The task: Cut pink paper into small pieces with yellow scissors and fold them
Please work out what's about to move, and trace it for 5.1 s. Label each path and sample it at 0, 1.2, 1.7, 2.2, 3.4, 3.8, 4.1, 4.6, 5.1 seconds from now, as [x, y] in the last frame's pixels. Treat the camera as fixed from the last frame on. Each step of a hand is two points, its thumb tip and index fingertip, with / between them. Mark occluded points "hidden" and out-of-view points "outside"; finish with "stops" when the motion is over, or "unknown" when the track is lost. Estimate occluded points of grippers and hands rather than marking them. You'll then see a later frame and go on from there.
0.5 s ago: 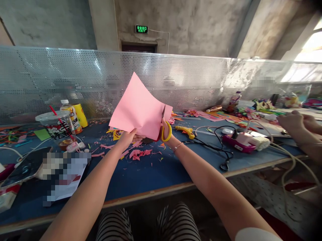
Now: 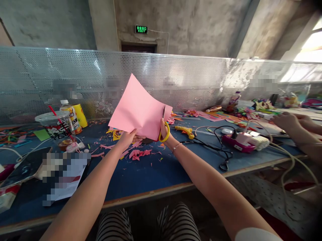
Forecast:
yellow scissors: [164, 125] [170, 122] [175, 120] [169, 125] [167, 119] [166, 122] [157, 122] [155, 131] [154, 133]
large pink paper sheet: [138, 111] [140, 113] [121, 109] [115, 126] [112, 127] stops
pink paper strip: hidden [173, 116] [133, 139] [133, 139] [145, 131] [137, 130] [132, 129] [135, 130] [135, 131]
left hand: [138, 129]/[139, 127] [139, 132]/[140, 129] [125, 127]/[126, 128] [124, 130]/[122, 129] [144, 134]/[143, 138] unknown
right hand: [162, 117]/[153, 119] [166, 115]/[158, 120] [169, 120]/[172, 124] [165, 129]/[168, 127] [154, 122]/[157, 123] [159, 123]/[164, 122] [156, 128]/[161, 126] [151, 134]/[155, 132] [152, 136]/[153, 135]

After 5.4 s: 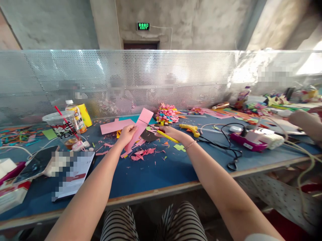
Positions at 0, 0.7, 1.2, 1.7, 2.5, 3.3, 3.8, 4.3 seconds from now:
yellow scissors: [157, 131] [157, 131] [156, 132] [156, 131] [156, 130] [162, 128] [159, 122] [160, 122]
pink paper strip: [139, 129] [138, 129] [140, 130] [139, 130] [139, 131] [133, 134] [142, 138] [134, 123]
left hand: [138, 126]/[134, 133] [138, 127]/[136, 131] [140, 128]/[135, 134] [140, 128]/[137, 134] [140, 128]/[137, 133] [133, 124]/[132, 129] [145, 130]/[140, 134] [131, 123]/[132, 126]
right hand: [155, 135]/[156, 134] [154, 135]/[159, 136] [153, 135]/[155, 136] [152, 135]/[158, 136] [153, 134]/[160, 134] [159, 128]/[165, 131] [150, 127]/[157, 126] [155, 125]/[161, 125]

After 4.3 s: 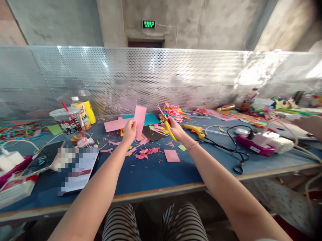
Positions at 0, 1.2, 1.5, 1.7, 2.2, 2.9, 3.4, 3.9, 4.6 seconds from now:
yellow scissors: [166, 121] [163, 132] [164, 131] [164, 131] [163, 131] [162, 131] [166, 124] [163, 127] [160, 132]
pink paper strip: [139, 122] [143, 126] [144, 127] [146, 128] [146, 129] [145, 134] [150, 138] [146, 125] [144, 121]
left hand: [136, 122]/[137, 125] [141, 125]/[140, 127] [142, 125]/[141, 128] [144, 127]/[142, 130] [145, 128]/[145, 129] [146, 129]/[146, 132] [151, 131]/[150, 134] [144, 127]/[142, 128] [142, 123]/[141, 124]
right hand: [161, 124]/[166, 125] [157, 135]/[163, 137] [158, 135]/[162, 138] [158, 134]/[163, 138] [158, 135]/[164, 138] [157, 135]/[163, 137] [155, 132]/[161, 130] unknown

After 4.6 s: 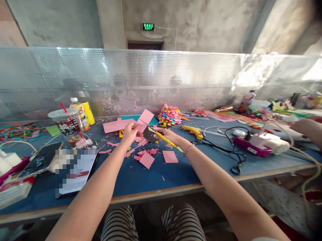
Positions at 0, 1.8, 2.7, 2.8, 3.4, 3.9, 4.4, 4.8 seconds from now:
yellow scissors: [157, 133] [161, 133] [162, 137] stops
pink paper strip: [143, 123] [143, 126] [140, 129] [140, 132] [140, 139] [135, 136] hidden hidden
small pink paper square: [147, 160] [147, 160] [147, 160] [147, 160] [147, 160] [149, 162] [144, 138] [139, 138]
small pink paper square: hidden [152, 121] [149, 135] [149, 135] [149, 137] [164, 136] hidden hidden
left hand: [141, 124]/[139, 125] [143, 127]/[140, 130] [139, 130]/[138, 132] [137, 132]/[138, 132] [137, 134]/[139, 131] [146, 161]/[147, 155] [144, 137]/[140, 135] [136, 138]/[134, 135]
right hand: [153, 137]/[155, 137] [151, 134]/[154, 137] [163, 135]/[168, 138] [166, 134]/[170, 135] [152, 138]/[151, 138] [164, 138]/[162, 139] [170, 159]/[169, 155] [166, 150]/[167, 148]

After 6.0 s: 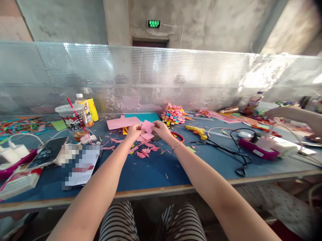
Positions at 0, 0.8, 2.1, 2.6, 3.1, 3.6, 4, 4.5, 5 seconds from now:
left hand: [147, 130]/[144, 130] [142, 124]/[141, 124] [145, 124]/[143, 123] [144, 122]/[143, 124] [147, 124]/[145, 124] [146, 123]/[144, 124] [146, 122]/[143, 124] [148, 124]/[145, 126] [148, 124]/[146, 126]

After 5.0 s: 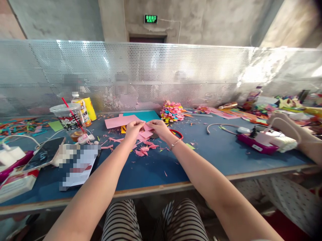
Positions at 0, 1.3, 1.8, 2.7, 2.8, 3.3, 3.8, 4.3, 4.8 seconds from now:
small pink paper square: [146, 127] [147, 124] [145, 121] [144, 118] stops
left hand: [146, 122]/[144, 124] [145, 121]/[141, 122] [142, 121]/[138, 118] [142, 119]/[138, 117] [142, 120]/[138, 118] [143, 119]/[139, 119] [143, 120]/[139, 121] stops
right hand: [145, 123]/[146, 126] [149, 124]/[146, 124] [148, 122]/[148, 121] [148, 123]/[150, 119] stops

